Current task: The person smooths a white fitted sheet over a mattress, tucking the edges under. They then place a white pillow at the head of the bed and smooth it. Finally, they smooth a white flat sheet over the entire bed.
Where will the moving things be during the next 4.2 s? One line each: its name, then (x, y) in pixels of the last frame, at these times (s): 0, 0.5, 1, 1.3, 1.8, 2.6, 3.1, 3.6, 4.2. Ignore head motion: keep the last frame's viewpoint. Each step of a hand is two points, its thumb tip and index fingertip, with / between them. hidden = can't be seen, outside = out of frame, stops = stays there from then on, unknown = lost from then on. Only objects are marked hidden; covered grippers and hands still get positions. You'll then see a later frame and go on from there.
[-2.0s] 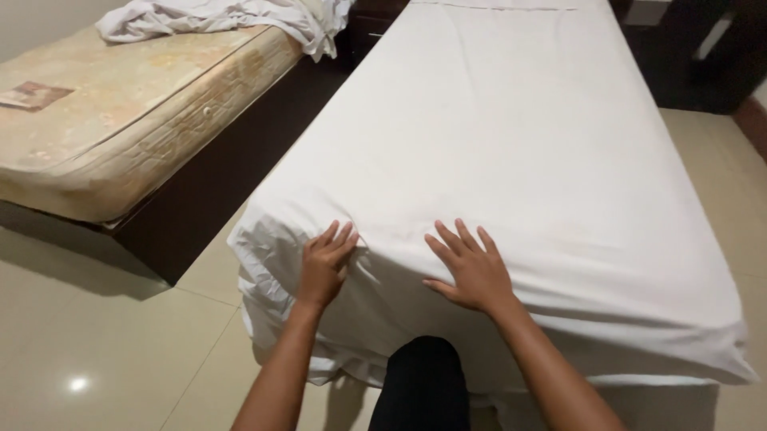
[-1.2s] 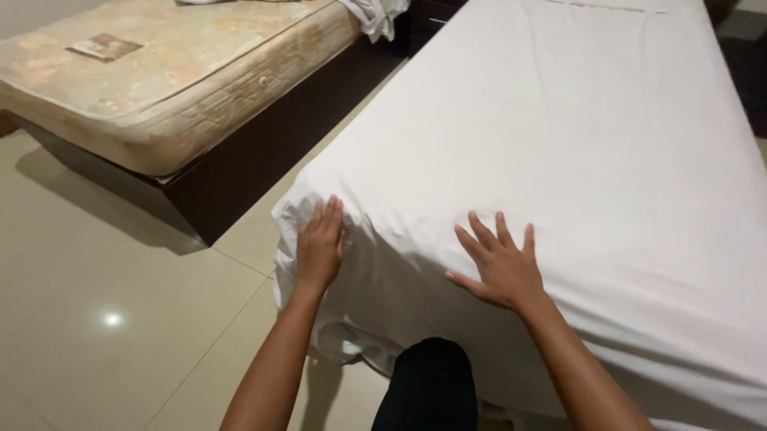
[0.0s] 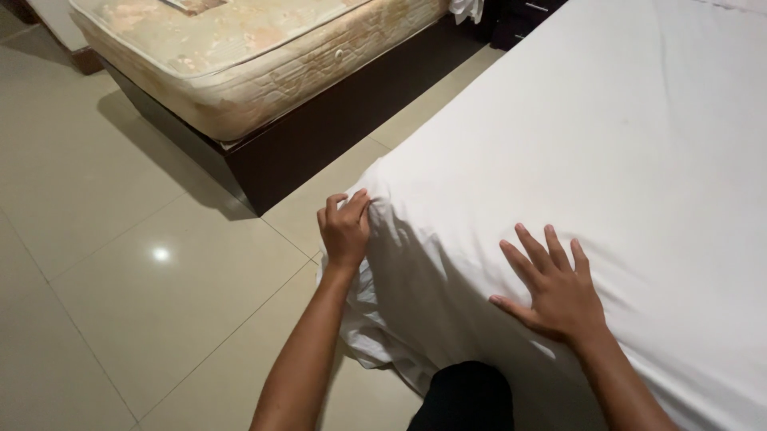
white flat sheet: (611, 150) (616, 157) (640, 176) (626, 165) stops
left hand: (365, 203)/(366, 192) (426, 222)/(422, 204) (500, 259)/(496, 225) (505, 256)/(499, 220) (583, 281)/(573, 224) outside outside outside outside
right hand: (492, 300)/(504, 241) (493, 296)/(505, 239) (490, 304)/(508, 233) (537, 288)/(546, 248) (720, 340)/(756, 270) unknown

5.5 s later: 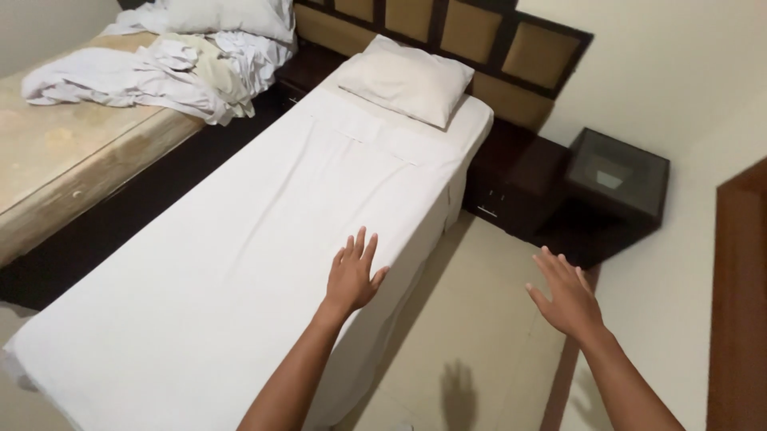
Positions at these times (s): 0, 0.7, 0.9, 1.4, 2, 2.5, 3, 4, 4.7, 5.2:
white flat sheet: (270, 245) (270, 245) (270, 245) (270, 245) (270, 245) (270, 245) (270, 245) (299, 236) stops
left hand: (384, 267)/(372, 234) (411, 209)/(391, 185) (408, 196)/(387, 175) (392, 166)/(370, 153) (379, 145)/(359, 138) (373, 146)/(356, 145) (368, 163)/(354, 157) (340, 148)/(336, 135) (344, 152)/(344, 136) (358, 156)/(363, 137)
right hand: (529, 285)/(538, 253) (530, 193)/(527, 170) (522, 167)/(517, 146) (490, 115)/(480, 99) (453, 96)/(442, 87) (416, 89)/(404, 86) (391, 115)/(379, 113) (366, 116)/(352, 119) (371, 120)/(355, 125) (379, 128)/(367, 129)

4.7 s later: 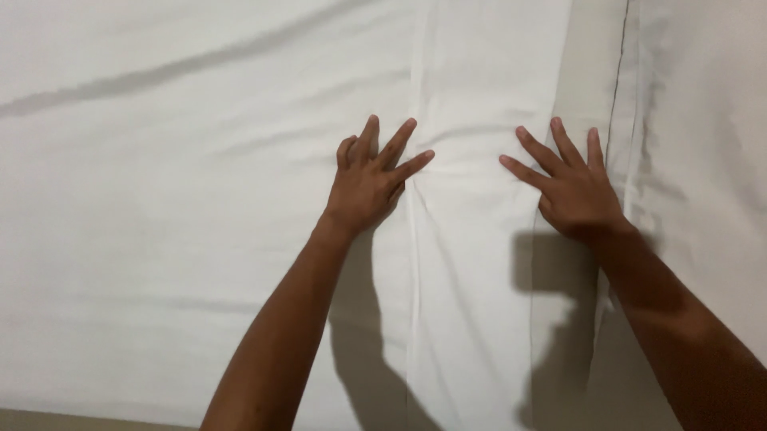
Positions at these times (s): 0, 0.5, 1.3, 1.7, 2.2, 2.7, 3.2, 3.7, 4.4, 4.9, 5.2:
white flat sheet: (204, 174) (192, 174) (179, 173) (162, 162) (84, 115) stops
left hand: (397, 175)/(433, 155) (396, 220)/(448, 217) (421, 285)/(420, 250) (397, 283)/(387, 244) (387, 315)/(386, 249) (316, 373)/(313, 261) outside unknown
right hand: (553, 191)/(503, 159) (519, 234)/(480, 215) (442, 296)/(450, 256) (495, 290)/(518, 254) (643, 384)/(705, 335) outside outside outside outside outside outside

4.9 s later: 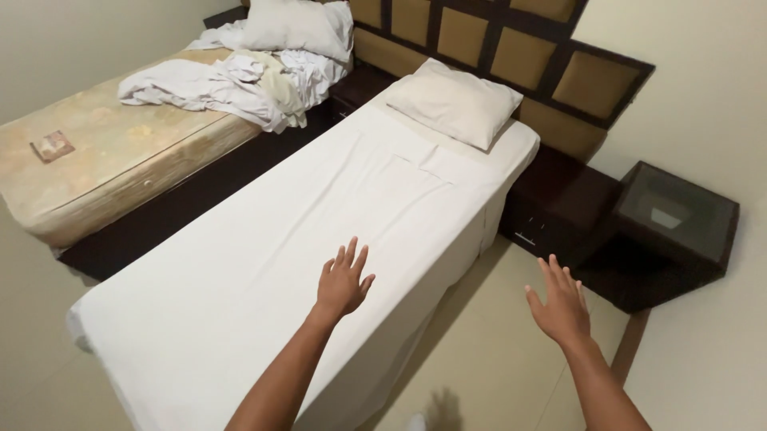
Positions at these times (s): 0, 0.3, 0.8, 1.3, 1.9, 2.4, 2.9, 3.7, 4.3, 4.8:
left hand: (373, 276)/(365, 245) (333, 322)/(325, 288) (198, 392)/(183, 357) outside outside outside outside outside (69, 139)/(77, 122) (123, 112)/(132, 96)
right hand: (529, 289)/(543, 259) (503, 337)/(517, 302) (387, 365)/(398, 327) (253, 377)/(266, 334) (148, 351)/(156, 315) (118, 293)/(123, 262) (107, 243)/(116, 216) (145, 201)/(162, 180) (177, 173)/(196, 160) (196, 161)/(214, 150)

